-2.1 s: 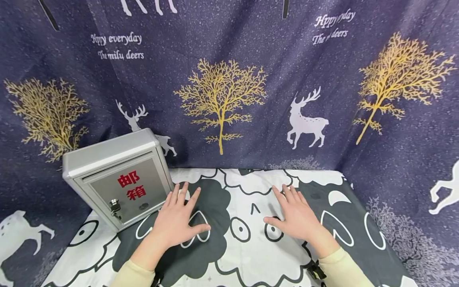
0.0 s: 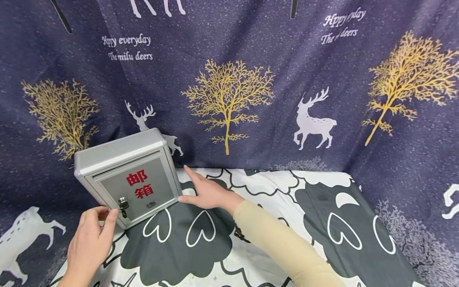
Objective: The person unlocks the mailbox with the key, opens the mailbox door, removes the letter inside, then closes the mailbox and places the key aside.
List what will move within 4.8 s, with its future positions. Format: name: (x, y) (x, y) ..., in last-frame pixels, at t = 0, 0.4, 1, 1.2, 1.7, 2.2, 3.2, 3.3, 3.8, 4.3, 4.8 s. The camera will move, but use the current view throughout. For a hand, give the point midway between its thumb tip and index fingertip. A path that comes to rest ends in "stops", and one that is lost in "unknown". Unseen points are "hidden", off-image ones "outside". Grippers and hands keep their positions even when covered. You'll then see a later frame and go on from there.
silver metal mailbox: (131, 178) (131, 178) (130, 178) (130, 178) (130, 178) (141, 175) (186, 169) (191, 168) (213, 167) (232, 168) (245, 168)
left hand: (107, 211) (100, 205) (102, 197) (102, 197) (102, 198) (115, 195) (156, 182) (162, 180) (182, 179) (200, 175) (212, 174)
right hand: (180, 181) (173, 174) (169, 169) (170, 168) (170, 168) (180, 168) (221, 169) (227, 168) (245, 170) (262, 174) (273, 176)

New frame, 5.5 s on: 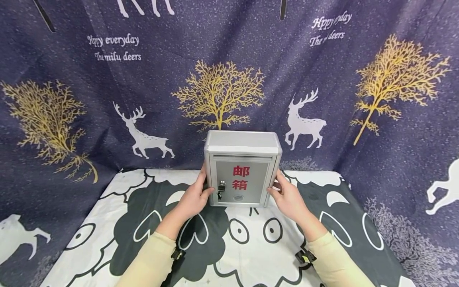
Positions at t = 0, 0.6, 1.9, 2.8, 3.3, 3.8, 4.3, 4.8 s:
right hand: (270, 177) (269, 175) (221, 189) (220, 192) (220, 191) (219, 189) (218, 189) (219, 193)

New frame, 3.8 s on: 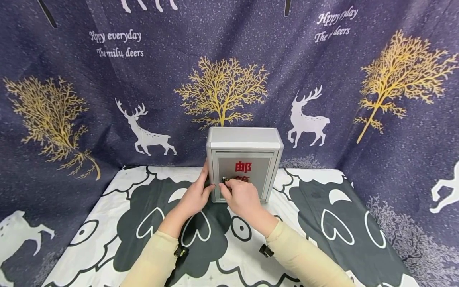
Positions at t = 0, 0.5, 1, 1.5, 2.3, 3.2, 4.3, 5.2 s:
black-headed mailbox keys: (224, 183) (225, 182) (225, 185) (227, 194) (233, 205) (244, 219) (264, 227) (279, 232)
right hand: (222, 187) (221, 186) (222, 191) (225, 200) (231, 210) (244, 220) (265, 227) (279, 228)

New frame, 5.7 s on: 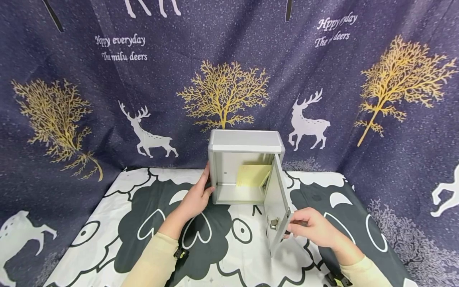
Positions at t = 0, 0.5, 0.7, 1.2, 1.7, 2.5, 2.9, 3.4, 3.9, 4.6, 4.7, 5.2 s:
right hand: (286, 229) (293, 230) (297, 231) (301, 230) stops

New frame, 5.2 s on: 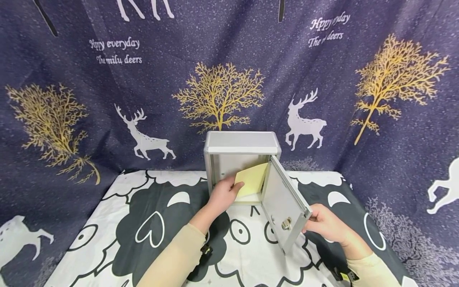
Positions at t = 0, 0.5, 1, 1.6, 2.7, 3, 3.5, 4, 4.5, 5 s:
pale yellow envelope: (250, 180) (245, 183) (233, 187) (214, 193) (180, 195) (174, 195) (171, 200) (171, 206) (170, 209) (169, 212)
left hand: (243, 184) (236, 189) (223, 195) (207, 198) (172, 199) (166, 198) (164, 199) (161, 202) (154, 203) (146, 203)

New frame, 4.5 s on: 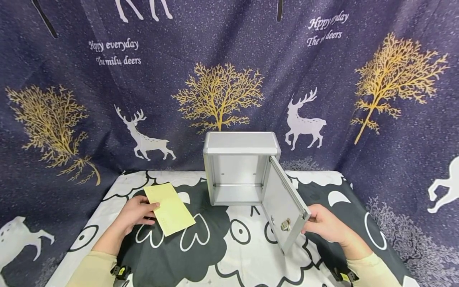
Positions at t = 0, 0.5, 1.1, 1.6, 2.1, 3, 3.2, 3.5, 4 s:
black-headed mailbox keys: hidden hidden hidden hidden hidden hidden hidden (283, 233) (268, 232)
left hand: (154, 203) (146, 204) (163, 191) (189, 183) (204, 177) stops
right hand: (299, 229) (300, 230) (300, 231) (300, 231) (300, 230) (297, 230) (292, 230) (282, 232) (266, 232)

